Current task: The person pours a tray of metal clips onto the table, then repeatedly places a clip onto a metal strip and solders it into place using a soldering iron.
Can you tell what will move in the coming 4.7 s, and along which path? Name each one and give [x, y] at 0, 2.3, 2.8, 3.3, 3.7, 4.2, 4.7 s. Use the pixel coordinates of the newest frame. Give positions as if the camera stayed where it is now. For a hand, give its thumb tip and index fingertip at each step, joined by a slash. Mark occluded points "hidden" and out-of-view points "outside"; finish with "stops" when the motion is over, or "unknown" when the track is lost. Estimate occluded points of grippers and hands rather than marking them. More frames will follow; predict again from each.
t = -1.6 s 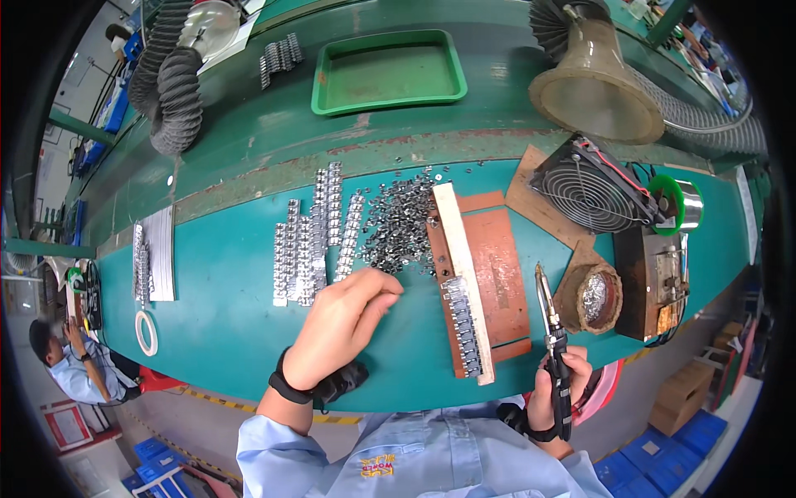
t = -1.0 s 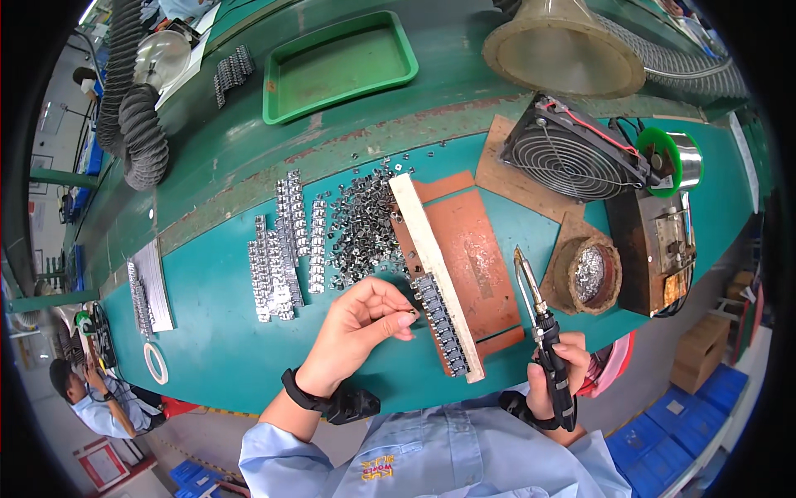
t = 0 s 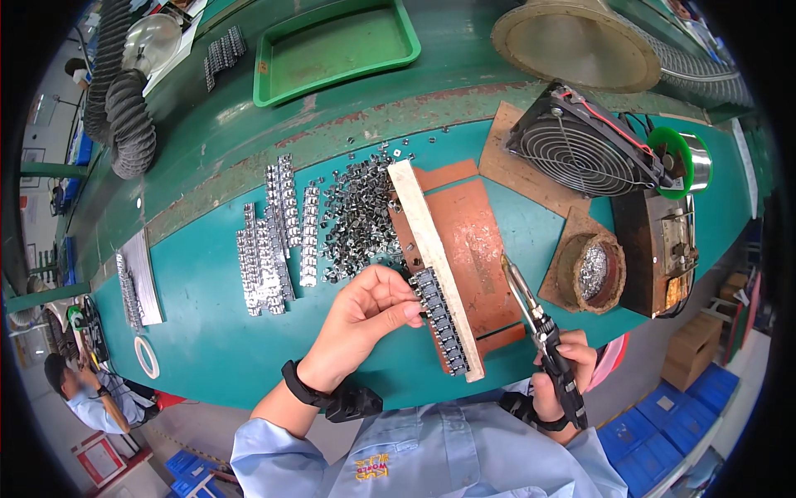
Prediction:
black soldering iron: [547, 339] [513, 366] [547, 326] [550, 321] [547, 320] [545, 318] [541, 317]
small metal clip: hidden hidden hidden hidden hidden [416, 315] [430, 353]
right hand: [526, 377]/[560, 348] [506, 396]/[529, 362] [527, 372]/[558, 327] [540, 362]/[565, 318] [540, 362]/[563, 321] [535, 357]/[559, 320] [525, 350]/[555, 322]

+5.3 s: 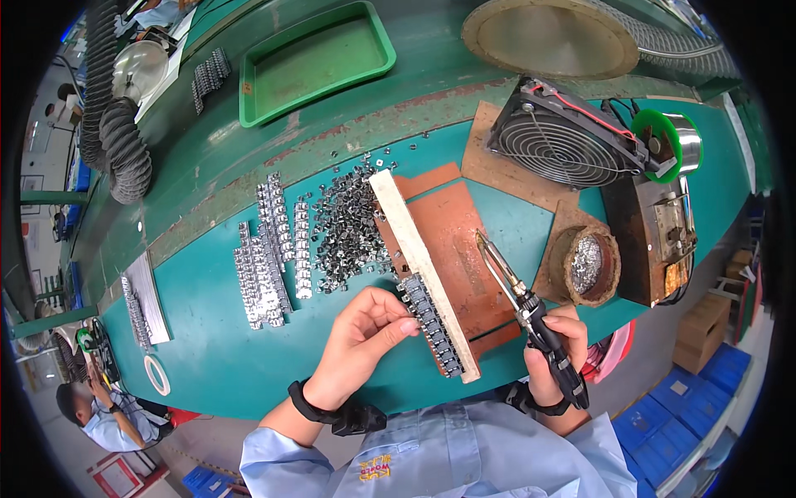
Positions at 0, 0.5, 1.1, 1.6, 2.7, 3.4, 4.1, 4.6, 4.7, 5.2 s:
black soldering iron: [532, 315] [529, 317] [506, 375] hidden [505, 376] [536, 328] [534, 330] [531, 329] stops
left hand: [412, 325]/[400, 314] [408, 324]/[400, 318] [412, 322]/[404, 316] [415, 322]/[405, 315] [415, 322]/[408, 315] [364, 305]/[361, 296] [368, 294]/[369, 282] [407, 336]/[405, 326] [408, 335]/[403, 321] [412, 331]/[400, 305]
right hand: [520, 352]/[546, 320] [520, 355]/[544, 323] [505, 406]/[522, 376] unknown

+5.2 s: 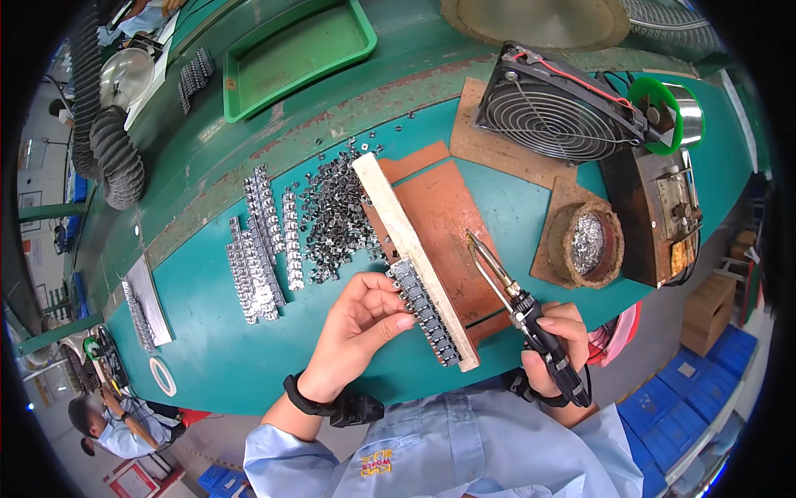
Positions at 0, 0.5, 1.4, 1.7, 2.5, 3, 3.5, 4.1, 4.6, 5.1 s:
black soldering iron: [526, 312] [523, 364] [513, 371] [511, 370] [545, 308] [541, 310] [540, 310] [536, 311] stops
small metal clip: hidden hidden hidden hidden hidden hidden hidden [394, 319] [401, 330] [422, 327]
left hand: [408, 319]/[394, 292] [408, 320]/[399, 292] [416, 319]/[404, 294] [415, 319]/[402, 293] [369, 303]/[365, 289] [334, 285]/[330, 274] [340, 292]/[331, 281] [386, 324]/[388, 315] [393, 332]/[399, 326] [415, 333]/[404, 311]
right hand: [517, 351]/[543, 320] [521, 395]/[541, 363] [513, 401]/[527, 369] [513, 402]/[527, 370] [537, 352]/[559, 311] [534, 350]/[556, 314] [532, 350]/[555, 315] [528, 349]/[552, 315] [522, 349]/[549, 317] [522, 347]/[546, 317]

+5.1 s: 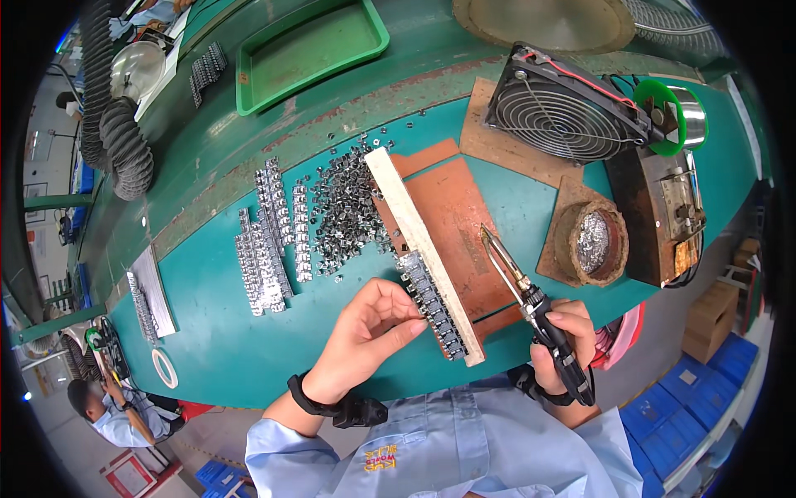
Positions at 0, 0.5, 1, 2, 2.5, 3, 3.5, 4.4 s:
black soldering iron: [537, 310] [536, 309] [541, 353] [521, 373] [524, 376] [532, 372] [612, 342] [523, 372]
right hand: [526, 344]/[550, 314] [525, 346]/[550, 316] [537, 387]/[563, 348] [518, 405]/[534, 372] [522, 405]/[539, 373] [528, 412]/[546, 375] [593, 373]/[623, 345] [521, 403]/[545, 370]

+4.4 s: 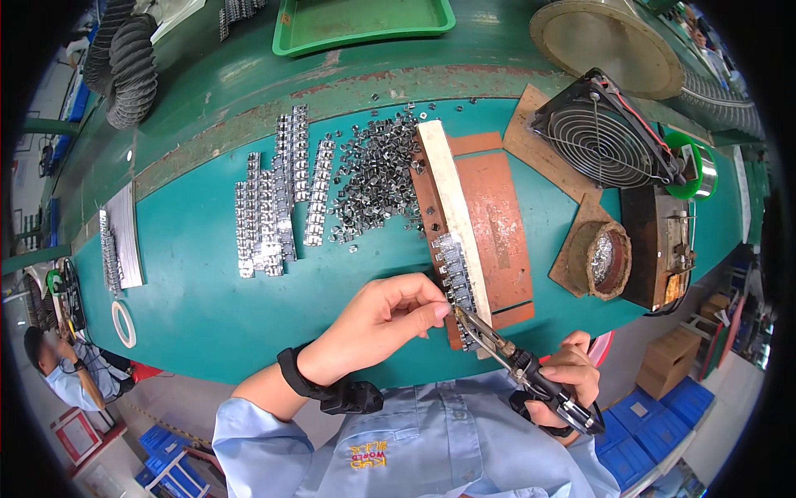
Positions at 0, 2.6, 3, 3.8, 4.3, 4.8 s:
black soldering iron: [527, 371] [539, 366] [604, 348] [552, 308] stops
small metal clip: [353, 249] [353, 249] [353, 249] [397, 293] [424, 320] [435, 313]
left hand: [444, 311]/[445, 315] [442, 300]/[443, 305] [443, 297]/[442, 304] [348, 250]/[350, 242] [411, 324]/[413, 317] [428, 317]/[423, 302]
right hand: [522, 401]/[550, 370] [521, 402]/[550, 371] [585, 361]/[614, 347] [534, 335]/[561, 314] [525, 338]/[556, 319] [527, 342]/[555, 320]

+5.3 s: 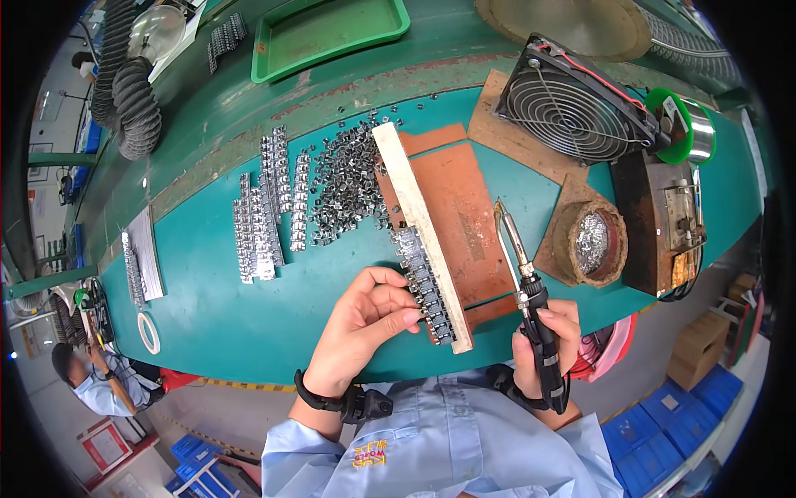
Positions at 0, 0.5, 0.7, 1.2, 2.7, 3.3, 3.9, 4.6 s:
black soldering iron: [534, 300] [533, 300] [534, 300] [528, 368] [514, 373] [547, 366] [575, 322] [542, 305]
left hand: [415, 313]/[404, 285] [415, 313]/[407, 282] [417, 312]/[409, 282] [418, 311]/[409, 283] [421, 314]/[413, 283] [419, 313]/[412, 286] [413, 303]/[414, 288] [314, 255]/[309, 246]
right hand: [510, 335]/[540, 312] [512, 334]/[541, 310] [511, 335]/[541, 310] [521, 401]/[547, 364] [512, 406]/[530, 372] [520, 409]/[542, 373] [550, 352]/[581, 328] [525, 338]/[549, 314]

